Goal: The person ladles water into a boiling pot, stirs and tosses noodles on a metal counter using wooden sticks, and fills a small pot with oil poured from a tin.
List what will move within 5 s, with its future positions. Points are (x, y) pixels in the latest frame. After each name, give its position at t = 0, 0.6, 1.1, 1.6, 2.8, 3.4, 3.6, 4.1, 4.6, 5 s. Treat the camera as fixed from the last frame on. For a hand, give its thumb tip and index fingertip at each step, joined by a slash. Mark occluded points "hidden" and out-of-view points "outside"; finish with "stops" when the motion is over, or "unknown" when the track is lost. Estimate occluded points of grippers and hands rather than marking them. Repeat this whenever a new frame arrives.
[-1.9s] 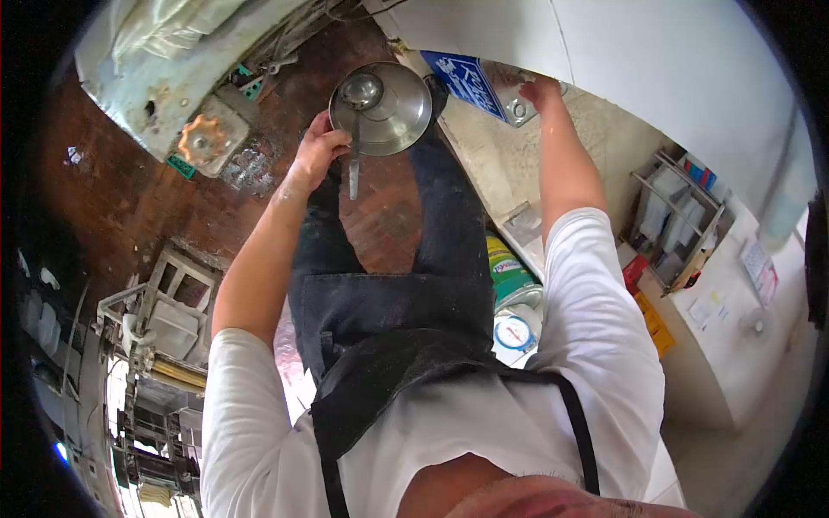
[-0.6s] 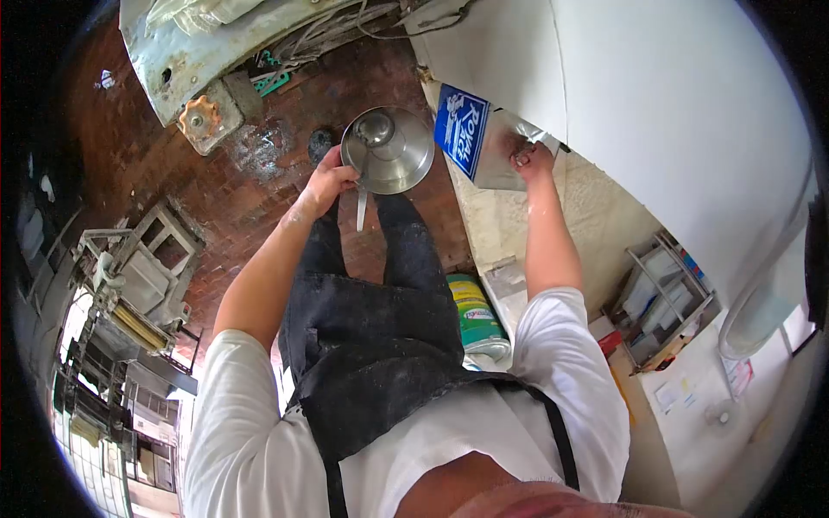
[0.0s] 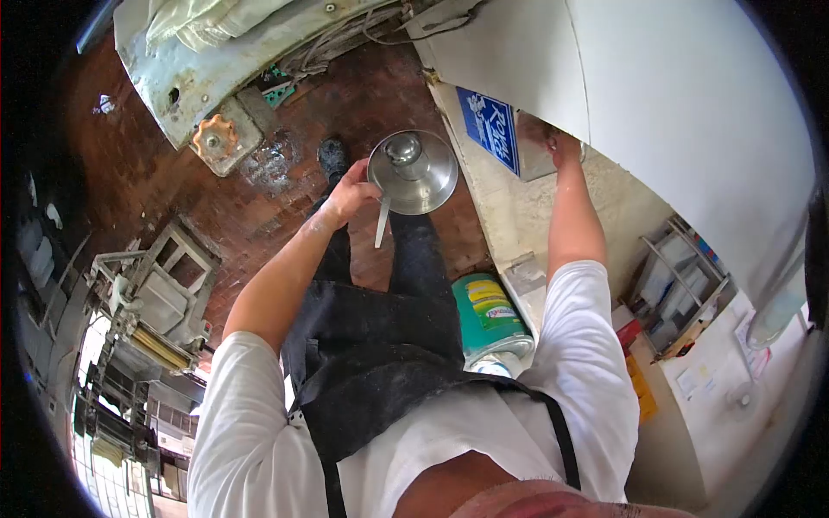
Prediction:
small steel pot: (413, 172) (427, 125) (416, 132) (385, 136) (357, 140) stops
blue Royal Ace oil tin: (514, 135) (519, 135) (499, 142) (475, 150) (451, 150) stops
small metal ladle: (394, 177) (410, 130) (415, 137) (385, 140) (359, 147) (365, 142) stops
left hand: (378, 192)/(379, 163) (402, 137)/(397, 115) (398, 146)/(391, 127) (365, 150)/(360, 136) (343, 153)/(340, 146) (344, 152)/(344, 145) (343, 151)/(341, 144) (347, 152)/(346, 145) (347, 155)/(349, 150) (346, 159)/(345, 156)
right hand: (562, 115)/(555, 120) (556, 122)/(552, 120) (506, 148)/(495, 155) (459, 164)/(454, 171) (397, 172)/(397, 179) stops

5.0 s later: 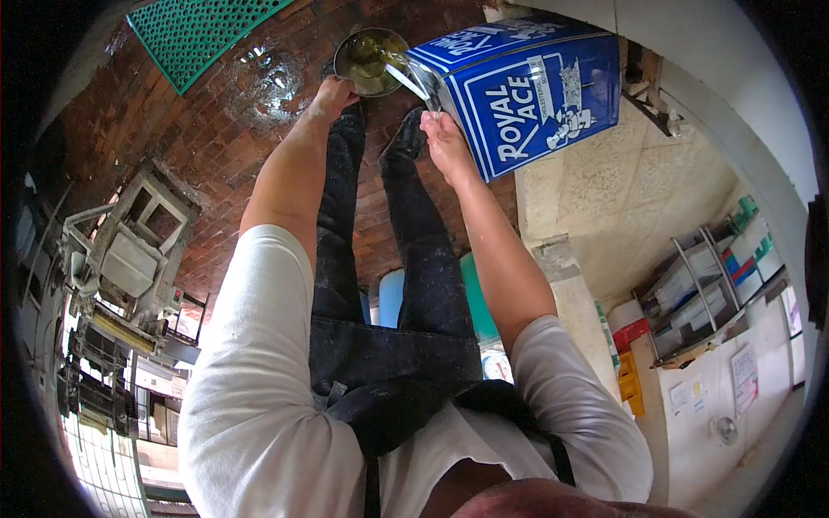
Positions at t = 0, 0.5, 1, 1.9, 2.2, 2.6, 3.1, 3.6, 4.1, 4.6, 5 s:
small steel pot: (373, 62) (372, 60) (375, 59) (379, 61) (430, 56) (427, 95) (263, 195) (118, 259) (45, 304) hidden hidden
blue Royal Ace oil tin: (516, 93) (516, 93) (520, 94) (528, 100) (584, 119) (608, 110) (611, 114) (625, 112) stops
small metal ladle: (387, 66) (386, 63) (389, 60) (394, 65) (443, 63) (443, 110) (291, 199) (136, 264) (52, 308) hidden hidden
left hand: (355, 91)/(354, 87) (352, 78)/(355, 71) (352, 82)/(356, 83) (362, 81)/(366, 76) (408, 76)/(413, 66) (393, 132)/(396, 106) (260, 251)/(266, 216) (141, 307)/(139, 277) (70, 339)/(65, 315) unknown
right hand: (425, 113)/(422, 118) (424, 112)/(421, 117) (427, 112)/(424, 116) (455, 118)/(450, 133) (585, 115)/(571, 123) (647, 103)/(644, 110) (650, 114)/(660, 111) (646, 305)/(660, 285) unknown

